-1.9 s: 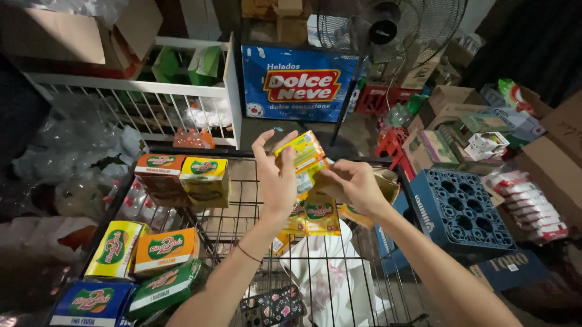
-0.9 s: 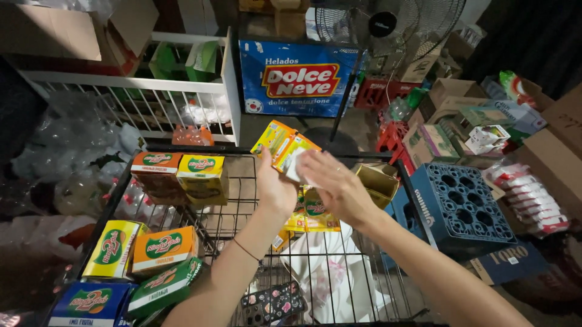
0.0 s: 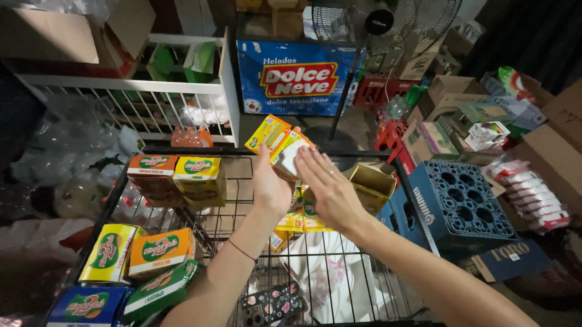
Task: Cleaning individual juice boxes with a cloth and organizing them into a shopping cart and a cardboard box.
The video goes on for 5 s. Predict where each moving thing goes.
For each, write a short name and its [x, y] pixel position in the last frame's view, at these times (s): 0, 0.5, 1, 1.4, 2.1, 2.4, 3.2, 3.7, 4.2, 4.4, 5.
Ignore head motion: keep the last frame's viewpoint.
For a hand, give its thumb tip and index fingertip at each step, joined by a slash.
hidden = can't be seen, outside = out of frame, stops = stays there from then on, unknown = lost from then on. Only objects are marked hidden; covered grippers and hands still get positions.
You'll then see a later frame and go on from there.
yellow juice sachet: [278, 147] [288, 143] [300, 150] [298, 154] [301, 161] [300, 154] [318, 152] [280, 147] [278, 146] [276, 148] [286, 147]
white folded cloth: [292, 157] [290, 153] [287, 161] [306, 142] [310, 139] [310, 141] [352, 150] [302, 153] [286, 166] [301, 149] [290, 155]
left hand: [261, 142]/[284, 136] [251, 142]/[286, 131] [266, 150]/[303, 143] [274, 146]/[310, 140] [271, 149]/[314, 146] [269, 151]/[307, 141] [318, 156]/[317, 150] [265, 141]/[278, 138] [258, 147]/[285, 144] [257, 148]/[279, 145] [265, 142]/[300, 138]
right hand: [311, 180]/[294, 161] [287, 195]/[291, 156] [278, 218]/[284, 164] [295, 189]/[307, 142] [294, 192]/[307, 139] [293, 189]/[310, 142] [328, 152]/[337, 153] [315, 173]/[300, 156] [307, 186]/[285, 170] [305, 175]/[302, 152] [287, 198]/[290, 158]

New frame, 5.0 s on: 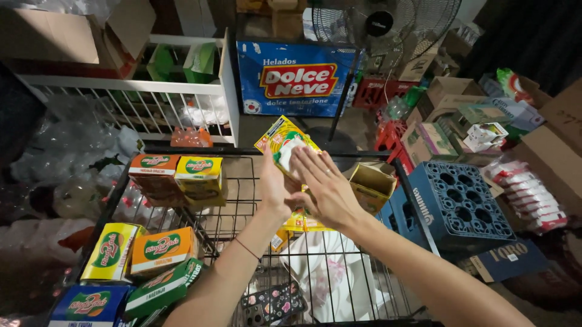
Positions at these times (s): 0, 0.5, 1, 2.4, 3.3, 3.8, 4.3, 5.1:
yellow juice sachet: [287, 146] [295, 150] [300, 152] [325, 171] [329, 169] [374, 157] [367, 173] hidden
white folded cloth: [291, 154] [284, 164] [294, 152] [329, 135] [306, 153] [312, 169] stops
left hand: [266, 142]/[301, 138] [256, 150]/[297, 143] [262, 147]/[304, 140] [329, 157]/[328, 161] [324, 163]/[317, 163] [308, 156]/[313, 145] [300, 157]/[308, 146] [293, 154]/[310, 147]
right hand: [288, 197]/[291, 157] [280, 217]/[281, 168] [285, 209]/[292, 157] [351, 153]/[347, 140] [332, 173]/[338, 154] [383, 154]/[375, 141] [387, 186]/[391, 193] [363, 189]/[365, 189]

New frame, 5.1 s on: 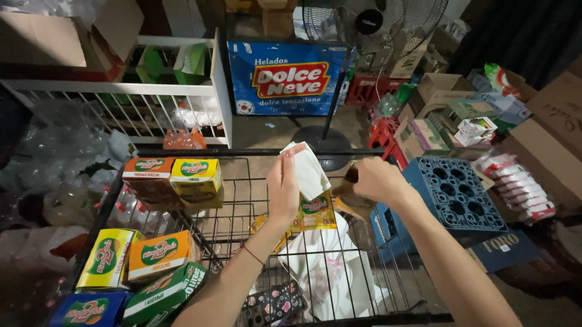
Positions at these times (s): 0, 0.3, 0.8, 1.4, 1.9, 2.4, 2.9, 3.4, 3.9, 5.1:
yellow juice sachet: [317, 210] [317, 210] [321, 202] [315, 201] [299, 137] [297, 160] [290, 149] [282, 148] [277, 146] [300, 147]
white folded cloth: [309, 171] [307, 168] [325, 143] [324, 146] [339, 134] [315, 149] [327, 143] [299, 168] [304, 146] [293, 157]
left hand: [290, 153]/[306, 146] [292, 152]/[309, 146] [327, 230]/[321, 199] [322, 229]/[331, 214] [301, 143]/[287, 129] [299, 150]/[282, 152] [302, 141]/[289, 148] [269, 145]/[275, 143] [270, 143]/[277, 139] [272, 150]/[307, 147]
right hand: [359, 186]/[361, 186] [312, 179]/[323, 161] [345, 147]/[332, 151] [345, 147]/[333, 152] [343, 139]/[338, 138] [310, 168]/[317, 171] [325, 155]/[331, 134] [312, 181]/[296, 176] [319, 170]/[300, 153] [302, 182]/[284, 165]

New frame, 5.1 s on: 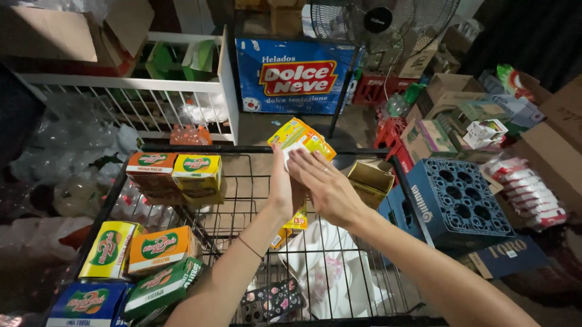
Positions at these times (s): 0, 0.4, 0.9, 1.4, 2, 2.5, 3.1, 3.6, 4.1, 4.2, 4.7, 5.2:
yellow juice sachet: [301, 145] [296, 151] [309, 150] [307, 163] [299, 152] [314, 155] [286, 148] [276, 150] [280, 151] [282, 150] [291, 149] [301, 153]
white folded cloth: [294, 155] [311, 136] [294, 148] [315, 136] [307, 144] [322, 146] [336, 144] [287, 176] [305, 148] [302, 151] [296, 154] [288, 158]
left hand: [273, 147]/[309, 145] [284, 142]/[309, 140] [272, 146]/[312, 149] [283, 147]/[320, 146] [272, 143]/[299, 129] [318, 154]/[286, 137] [278, 139]/[290, 140] [255, 145]/[280, 144] [267, 143]/[280, 143] [266, 143]/[283, 143] [273, 144]/[306, 147] [269, 145]/[305, 147]
right hand: [302, 180]/[285, 163] [324, 161]/[307, 140] [300, 183]/[283, 162] [315, 164]/[309, 135] [299, 179]/[307, 141] [326, 155]/[322, 147] [335, 147]/[332, 135] [302, 188]/[286, 182] [318, 166]/[304, 149] [313, 170]/[298, 154] [312, 173]/[292, 155] [307, 182]/[283, 164]

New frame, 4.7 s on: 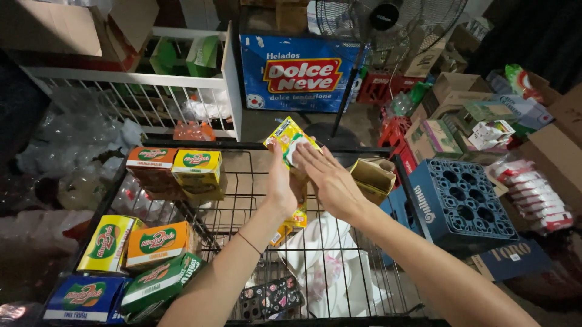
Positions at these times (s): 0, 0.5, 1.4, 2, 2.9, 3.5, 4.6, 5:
yellow juice sachet: [292, 146] [302, 150] [314, 154] [311, 158] [340, 138] [374, 152] [361, 172] hidden
white folded cloth: [296, 152] [288, 156] [294, 147] [340, 136] [308, 172] [304, 166] [305, 166] [309, 159]
left hand: [273, 141]/[307, 145] [270, 142]/[306, 145] [277, 143]/[313, 141] [315, 148]/[302, 148] [319, 148]/[311, 149] [305, 144]/[303, 141] stops
right hand: [313, 172]/[292, 153] [307, 180]/[283, 162] [327, 176]/[291, 152] [353, 142]/[355, 115] [352, 136]/[370, 123] [381, 149]/[381, 144] [362, 170]/[364, 183] [310, 174]/[322, 140]

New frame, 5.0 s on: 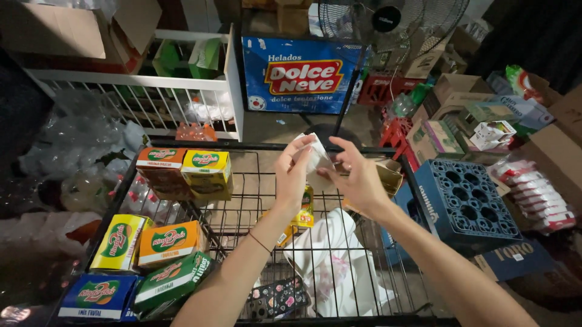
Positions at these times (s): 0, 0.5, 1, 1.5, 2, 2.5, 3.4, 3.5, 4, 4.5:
yellow juice sachet: [305, 208] [305, 208] [304, 197] [303, 173] [299, 159] [294, 155] [291, 150] [292, 150] [299, 151] [301, 154]
white folded cloth: [316, 158] [321, 142] [317, 145] [331, 143] [316, 163] [300, 181] [297, 178] [299, 176] [309, 159] [314, 152]
left hand: [310, 147]/[312, 136] [322, 177]/[309, 164] [311, 212]/[293, 188] [307, 163]/[296, 166] [287, 148]/[298, 150] [275, 150]/[291, 145] [268, 149]/[291, 143] [271, 149]/[295, 140] [266, 154]/[304, 140] [265, 146]/[307, 138]
right hand: [317, 173]/[329, 139] [334, 158]/[324, 151] [329, 163]/[321, 151] [335, 156]/[332, 151] [319, 177]/[309, 172] [313, 200]/[288, 189] [307, 199]/[283, 184] [308, 196]/[283, 180] [315, 185]/[292, 162] [324, 177]/[300, 152]

